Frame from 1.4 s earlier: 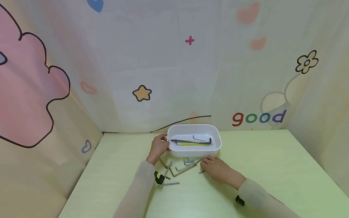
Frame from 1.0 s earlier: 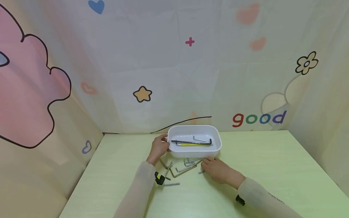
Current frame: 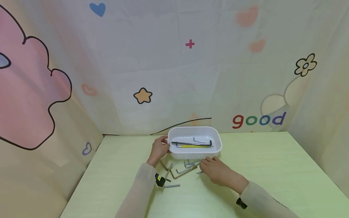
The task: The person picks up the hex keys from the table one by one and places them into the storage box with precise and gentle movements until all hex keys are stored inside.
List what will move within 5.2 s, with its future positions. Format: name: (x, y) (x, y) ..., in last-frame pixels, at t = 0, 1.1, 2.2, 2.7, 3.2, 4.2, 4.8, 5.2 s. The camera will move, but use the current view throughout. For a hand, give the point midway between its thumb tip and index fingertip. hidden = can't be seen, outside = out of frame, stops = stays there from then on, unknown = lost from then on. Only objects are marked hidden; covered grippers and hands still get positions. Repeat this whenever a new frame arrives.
small silver hex key: (200, 173) (198, 154) (195, 140) (194, 138) (193, 136) (197, 140) hidden hidden
right hand: (205, 166) (202, 151) (200, 138) (198, 137) (196, 135) (196, 134) (196, 136) (195, 139)

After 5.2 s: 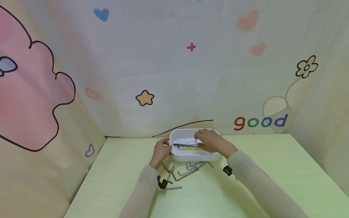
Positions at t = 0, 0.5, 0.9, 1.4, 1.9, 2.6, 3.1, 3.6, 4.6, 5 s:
right hand: (197, 141) (196, 145) (196, 148) (196, 156) (196, 164) (190, 168) (189, 170) stops

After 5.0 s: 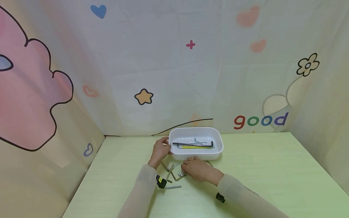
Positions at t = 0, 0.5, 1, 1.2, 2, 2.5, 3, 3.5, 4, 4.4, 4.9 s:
short silver hex key: (183, 174) (184, 173) (185, 170) (187, 167) (193, 152) (193, 144) (194, 140) (195, 138) (196, 139) (199, 142) hidden
right hand: (187, 168) (189, 167) (191, 164) (192, 161) (196, 149) (196, 142) (197, 138) stops

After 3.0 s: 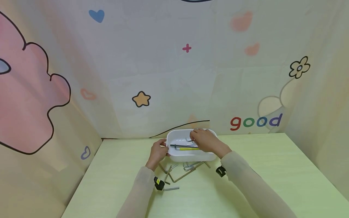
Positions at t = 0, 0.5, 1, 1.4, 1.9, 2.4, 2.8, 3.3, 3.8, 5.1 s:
short silver hex key: (191, 141) (192, 140) (193, 140) (196, 144) hidden hidden hidden hidden hidden (199, 152)
right hand: (195, 139) (196, 138) (196, 138) (196, 139) (196, 140) (196, 144) (194, 147) (195, 155) (192, 163) (183, 174)

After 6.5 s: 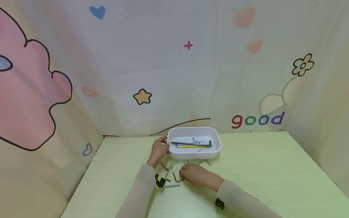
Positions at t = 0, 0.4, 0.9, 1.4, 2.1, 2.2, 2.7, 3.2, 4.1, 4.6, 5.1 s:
brass-colored hex key: (182, 180) (183, 179) (185, 174) (186, 169) (186, 157) (186, 154) (186, 144) (189, 138) (192, 138) (191, 148) (188, 152)
right hand: (185, 173) (187, 172) (190, 168) (191, 163) (194, 152) (194, 150) (193, 142) (195, 136) (196, 136) (197, 138) (196, 141)

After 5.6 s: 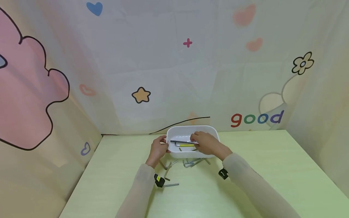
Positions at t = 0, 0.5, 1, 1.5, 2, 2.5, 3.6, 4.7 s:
long silver hex key: (198, 162) (198, 162) (198, 162) (198, 162) (198, 162) (198, 162) (196, 168) (196, 170)
right hand: (194, 141) (195, 146) (193, 151) (193, 160) (194, 164) (196, 163) (200, 164) (200, 164)

